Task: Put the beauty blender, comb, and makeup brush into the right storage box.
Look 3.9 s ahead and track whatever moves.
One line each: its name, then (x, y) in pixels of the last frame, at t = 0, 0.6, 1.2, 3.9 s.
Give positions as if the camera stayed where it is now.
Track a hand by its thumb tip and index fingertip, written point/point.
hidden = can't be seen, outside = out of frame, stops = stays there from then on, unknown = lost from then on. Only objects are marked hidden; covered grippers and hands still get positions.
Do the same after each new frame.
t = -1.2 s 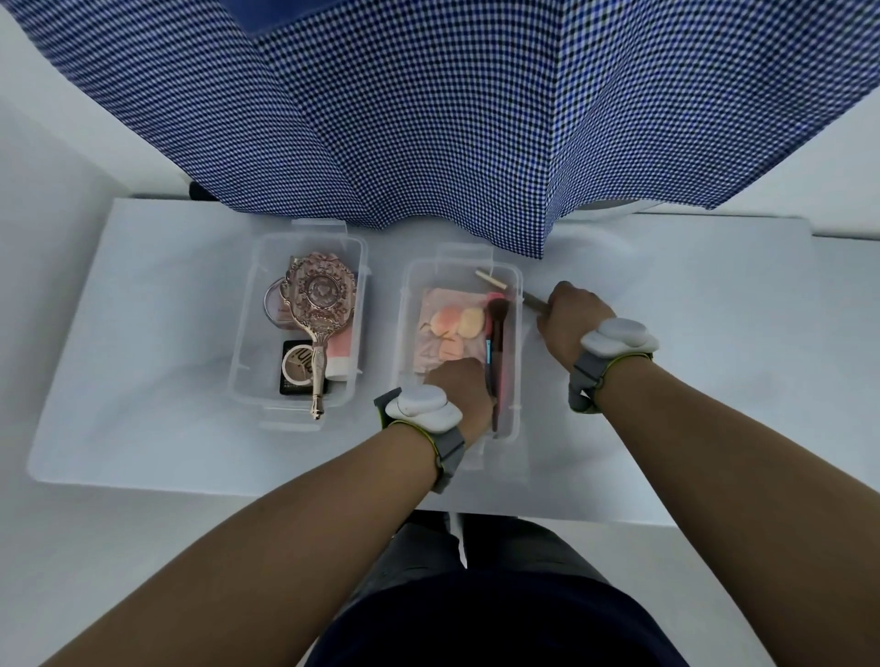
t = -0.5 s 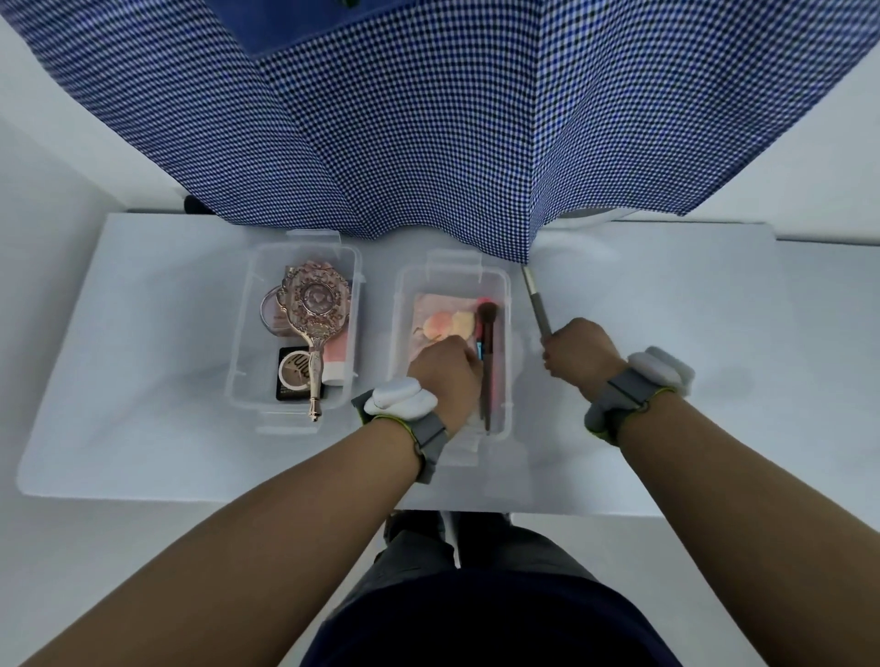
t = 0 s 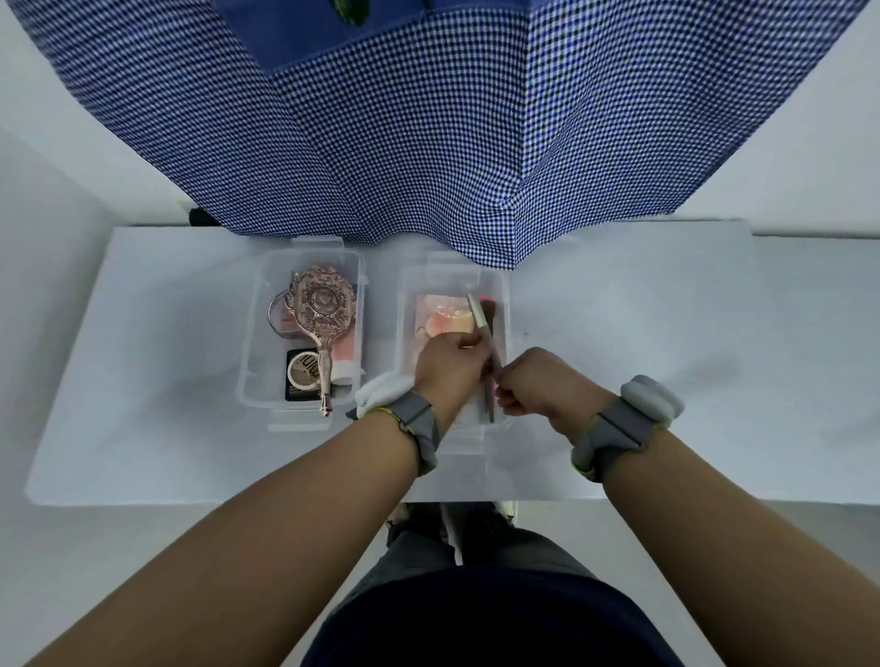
slim grey-handled makeup brush with pale tip: (487, 338) (472, 366) (479, 374) (479, 374)
clear plastic box with ornate hand mirror and cosmetics: (304, 331) (304, 331) (304, 331) (138, 298)
clear plastic box with pink sponges and brushes: (454, 347) (454, 347) (454, 347) (233, 302)
left hand: (490, 336)/(501, 354) (474, 361)/(463, 380) (455, 352)/(454, 351) (72, 311)/(86, 310)
right hand: (500, 377)/(493, 381) (509, 358)/(522, 366) (504, 357)/(518, 370) (277, 317)/(288, 318)

